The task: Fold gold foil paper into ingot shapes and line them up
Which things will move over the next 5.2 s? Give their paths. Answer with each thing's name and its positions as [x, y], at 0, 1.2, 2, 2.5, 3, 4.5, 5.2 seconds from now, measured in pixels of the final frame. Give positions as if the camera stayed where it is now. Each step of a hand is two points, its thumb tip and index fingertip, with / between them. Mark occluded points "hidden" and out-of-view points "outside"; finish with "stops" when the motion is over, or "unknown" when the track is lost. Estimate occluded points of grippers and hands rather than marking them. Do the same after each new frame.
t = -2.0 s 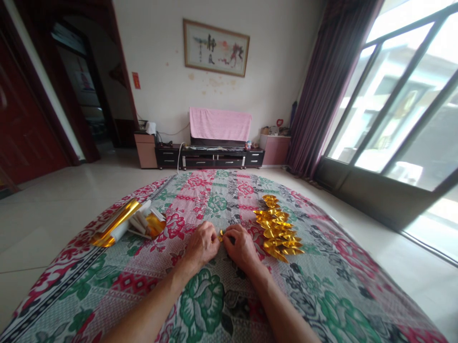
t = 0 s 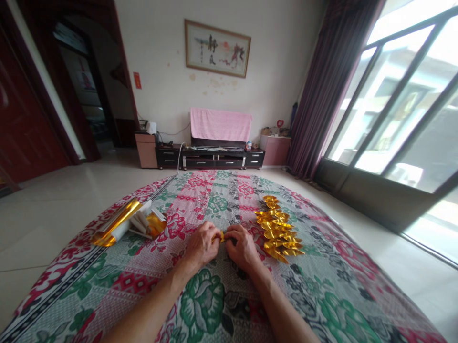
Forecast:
left hand: [216, 237]/[221, 238] [213, 238]/[219, 235] [211, 233]/[217, 233] [211, 240]/[219, 234] [202, 233]/[212, 229] [208, 236]/[217, 235] [212, 238]/[222, 239]

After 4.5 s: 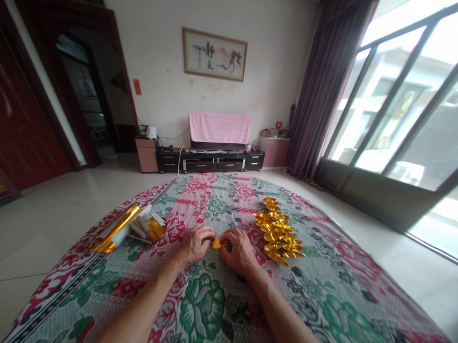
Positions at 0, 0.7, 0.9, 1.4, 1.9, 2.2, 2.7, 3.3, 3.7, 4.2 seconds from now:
left hand: [208, 239]/[217, 239] [212, 241]/[222, 242] [215, 241]/[220, 244] [213, 239]/[219, 242] [210, 241]/[220, 240] [209, 242]/[222, 237] [211, 241]/[220, 243] [213, 237]/[221, 234] [213, 234]/[218, 228] [213, 236]/[216, 236]
right hand: [224, 247]/[221, 244] [224, 248]/[220, 245] [223, 247]/[219, 245] [220, 245]/[215, 243] [221, 244]/[216, 244] [222, 241]/[217, 242] [223, 241]/[218, 244] [226, 239]/[220, 242] stops

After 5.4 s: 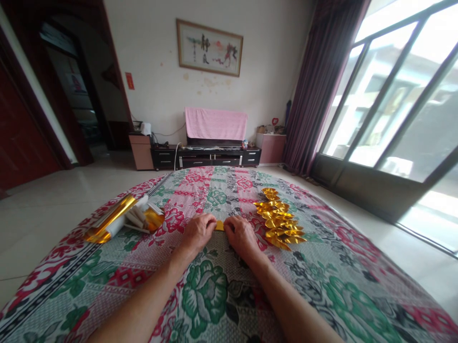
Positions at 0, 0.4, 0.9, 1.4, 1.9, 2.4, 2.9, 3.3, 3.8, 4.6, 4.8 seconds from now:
left hand: [214, 223]/[216, 224] [214, 223]/[216, 225] [211, 224]/[216, 225] [211, 228]/[216, 229] [213, 224]/[216, 228] [212, 221]/[215, 225] [213, 221]/[219, 222] [217, 220]/[222, 221] [219, 220]/[223, 219] stops

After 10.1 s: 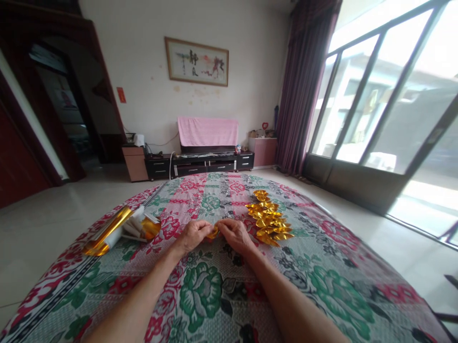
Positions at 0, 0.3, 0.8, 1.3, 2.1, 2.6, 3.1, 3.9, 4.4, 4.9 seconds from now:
small folded gold foil paper: [213, 233] [214, 234] [215, 230] [213, 226] [214, 228] [214, 229] [214, 224] [216, 228] [219, 225] [215, 224]
left hand: [214, 227]/[215, 232] [215, 228]/[215, 234] [212, 229]/[216, 226] [208, 223]/[213, 224] [213, 227]/[216, 227] [213, 223]/[215, 228] [213, 226]/[214, 233] [214, 226]/[215, 224] [216, 227]/[220, 225] [217, 227]/[218, 220]
right hand: [219, 224]/[215, 230] [218, 225]/[215, 230] [221, 221]/[217, 227] [219, 226]/[215, 225] [218, 226]/[215, 230] [218, 225]/[215, 230] [218, 224]/[214, 226] [219, 223]/[218, 234] [220, 220]/[217, 217] [218, 223]/[215, 219]

